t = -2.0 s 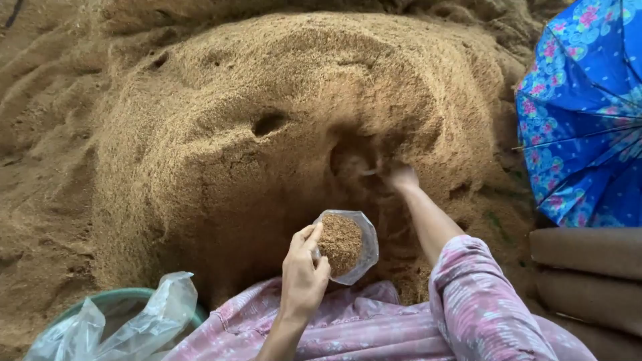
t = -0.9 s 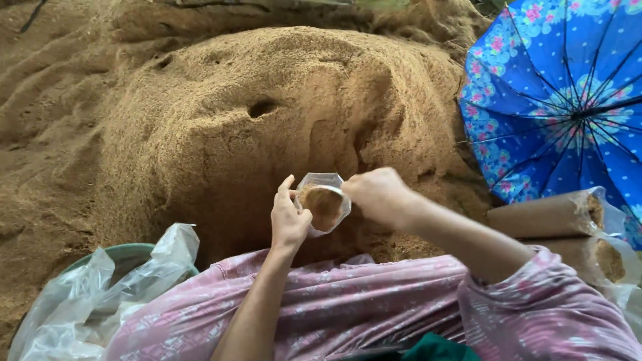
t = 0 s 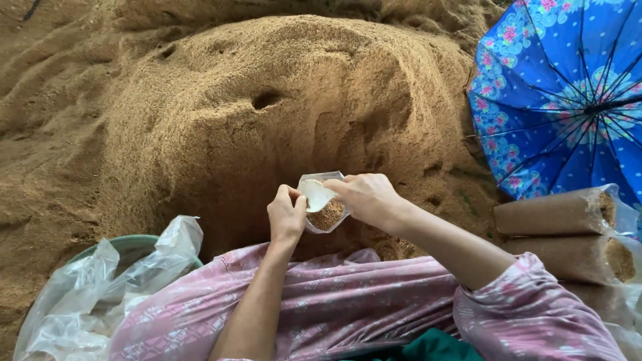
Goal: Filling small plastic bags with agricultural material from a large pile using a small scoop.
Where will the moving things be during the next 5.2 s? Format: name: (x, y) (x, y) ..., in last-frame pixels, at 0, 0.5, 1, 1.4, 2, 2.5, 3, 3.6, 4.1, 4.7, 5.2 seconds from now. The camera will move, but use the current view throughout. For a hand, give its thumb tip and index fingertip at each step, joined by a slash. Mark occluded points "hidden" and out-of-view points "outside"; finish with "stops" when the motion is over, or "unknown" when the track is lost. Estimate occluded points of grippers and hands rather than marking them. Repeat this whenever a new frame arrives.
white plastic scoop: (321, 194) (311, 194) (323, 184) (321, 217) (321, 212) (351, 175) (328, 193) (322, 176) (327, 169) (328, 179) (333, 178)
left hand: (304, 200)/(301, 201) (303, 207)/(303, 207) (310, 213)/(295, 211) (309, 224)/(306, 228) (310, 220)/(310, 224) (302, 201)/(310, 194) (300, 203)/(312, 196) (311, 219)/(314, 212) (308, 214)/(314, 200) (305, 206)/(308, 195) (297, 209)/(304, 181)
right hand: (338, 195)/(332, 187) (328, 194)/(327, 197) (343, 177)/(337, 183) (329, 203)/(331, 204) (331, 197)/(331, 203) (371, 184)/(365, 200) (340, 217)/(347, 207) (347, 185)/(345, 177) (346, 186)/(343, 176) (352, 195)/(346, 186) (355, 192)/(351, 184)

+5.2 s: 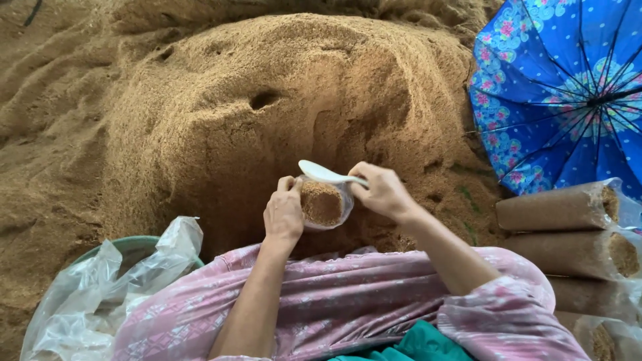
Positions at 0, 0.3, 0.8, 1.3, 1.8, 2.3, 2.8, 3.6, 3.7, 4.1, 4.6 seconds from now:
white plastic scoop: (329, 176) (337, 208) (324, 201) (373, 141) (370, 182) (350, 149) (348, 111) (339, 202) (341, 198) (373, 164) (347, 186)
left hand: (294, 209)/(301, 180) (294, 204)/(304, 180) (299, 199)/(311, 185) (300, 211)/(309, 182) (298, 215)/(304, 186) (302, 214)/(305, 187) (305, 204)/(309, 181) (302, 211)/(310, 181) (302, 212)/(311, 183) (308, 219)/(319, 194) (309, 220)/(311, 194)
right hand: (352, 190)/(347, 183) (350, 202)/(358, 205) (343, 207)/(339, 209) (393, 148)/(385, 138) (380, 184)/(389, 183) (353, 145)/(353, 137) (361, 122)/(363, 111) (357, 194)/(360, 202) (356, 188)/(360, 200) (387, 162)/(383, 159) (357, 184)/(352, 179)

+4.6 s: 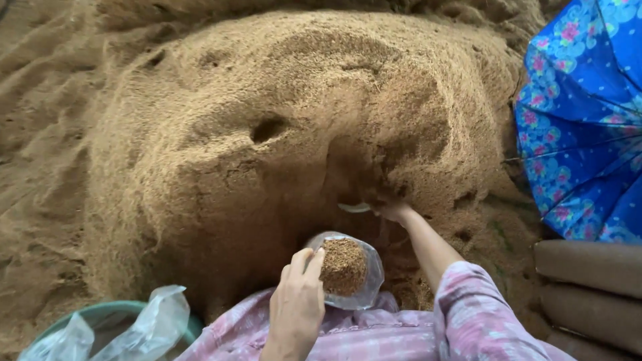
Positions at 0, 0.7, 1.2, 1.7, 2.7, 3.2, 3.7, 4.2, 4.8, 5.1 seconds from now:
white plastic scoop: (361, 208) (381, 140) (389, 257) (366, 269) (336, 250) (343, 270) (362, 250) (356, 259) (451, 192) (446, 169)
clear plastic bag of sawdust: (346, 270) (347, 267) (347, 258) (347, 259) (343, 262) (344, 257) (346, 260) (346, 262) (343, 263) (345, 270)
left hand: (317, 286)/(320, 251) (314, 277)/(317, 247) (318, 270)/(317, 235) (313, 273)/(318, 237) (310, 276)/(318, 237) (310, 272)/(317, 236) (308, 274)/(317, 236) (308, 278)/(318, 236) (306, 284)/(316, 240) (308, 281)/(314, 243)
right hand: (374, 206)/(368, 198) (391, 148)/(392, 137) (416, 255)/(402, 247) (400, 271)/(395, 270) (364, 252)/(352, 253) (373, 269)/(362, 268) (397, 251)/(386, 247) (389, 259)/(381, 258) (466, 197)/(463, 192) (461, 172)/(457, 163)

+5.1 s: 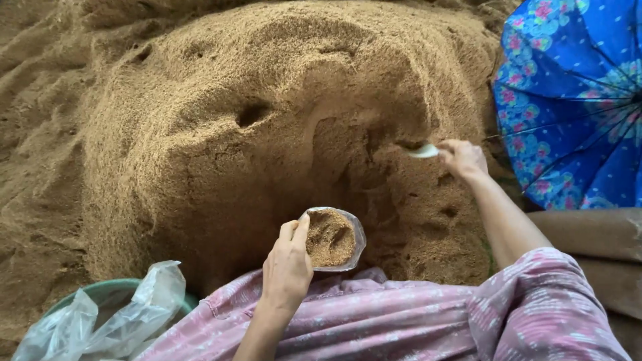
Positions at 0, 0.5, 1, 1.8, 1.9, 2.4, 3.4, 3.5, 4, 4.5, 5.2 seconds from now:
white plastic scoop: (427, 151) (431, 130) (379, 199) (430, 191) (426, 187) (379, 161) (356, 182) (353, 212) (347, 227) (349, 225) (355, 232)
left hand: (299, 252)/(304, 216) (304, 250)/(307, 215) (309, 245)/(308, 209) (306, 254)/(307, 213) (308, 255)/(308, 212) (314, 255)/(311, 211) (310, 245)/(309, 209) (308, 245)/(308, 209) (304, 251)/(308, 213) stops
right hand: (441, 153)/(438, 146) (436, 136)/(435, 123) (398, 207)/(390, 192) (442, 192)/(446, 188) (439, 189)/(437, 182) (397, 155)/(394, 148) (379, 191)/(369, 171) (381, 215)/(366, 202) (373, 224)/(370, 225) (378, 227)/(370, 228) (386, 221)/(380, 224)

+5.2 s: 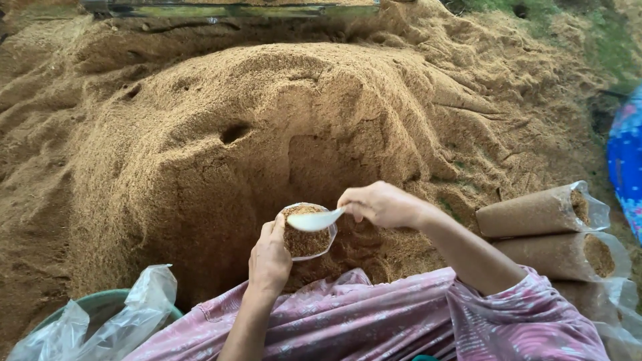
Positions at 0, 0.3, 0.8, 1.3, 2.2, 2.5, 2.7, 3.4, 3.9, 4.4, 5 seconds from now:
white plastic scoop: (322, 219) (336, 188) (347, 192) (352, 195) (355, 196) (357, 205) (349, 202) (328, 138) (325, 208) (313, 212) (306, 216)
left hand: (276, 250)/(280, 215) (277, 249)/(281, 215) (275, 250)/(280, 218) (275, 250)/(279, 218) (276, 250)/(280, 215) (276, 247)/(278, 214) (277, 243)/(279, 212) (277, 238)/(281, 207) (283, 233)/(283, 202) (278, 230)/(282, 198) (280, 219)/(281, 218)
right hand: (346, 206)/(343, 211) (361, 185)/(356, 189) (369, 187)/(364, 191) (372, 188)/(370, 193) (370, 193)/(365, 191) (374, 210)/(366, 202) (363, 207)/(359, 198) (341, 148)/(339, 139) (346, 210)/(334, 201) (342, 214)/(329, 214) (340, 224)/(317, 217)

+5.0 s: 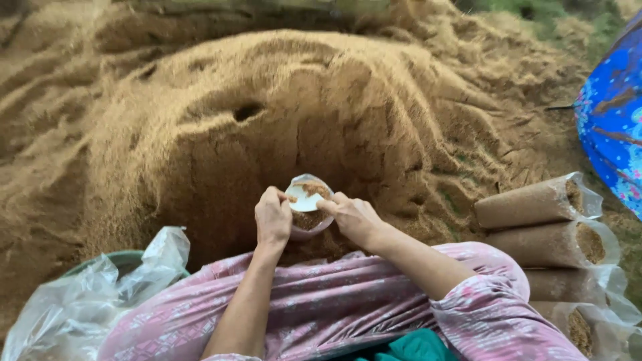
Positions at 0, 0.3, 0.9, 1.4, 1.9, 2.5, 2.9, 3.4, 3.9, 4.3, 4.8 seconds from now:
white plastic scoop: (309, 201) (316, 194) (319, 202) (304, 211) (306, 199) (295, 177) (308, 188) (313, 191) (316, 209) (300, 216) (308, 203)
left hand: (284, 203)/(285, 202) (282, 206)/(281, 202) (284, 218)/(281, 221) (282, 215)/(283, 221) (281, 217)/(284, 223) (287, 229)/(282, 232) (292, 221)/(277, 224) (287, 218)/(278, 204) (278, 214)/(276, 214) stops
right hand: (341, 209)/(319, 201) (348, 200)/(337, 201) (343, 205)/(332, 208) (331, 217)/(319, 221) (325, 203)/(319, 205) (319, 188)/(314, 183) (324, 203)/(326, 192) (334, 205)/(330, 199) (333, 208)/(331, 205) (323, 221)/(312, 220) (333, 211)/(323, 209)

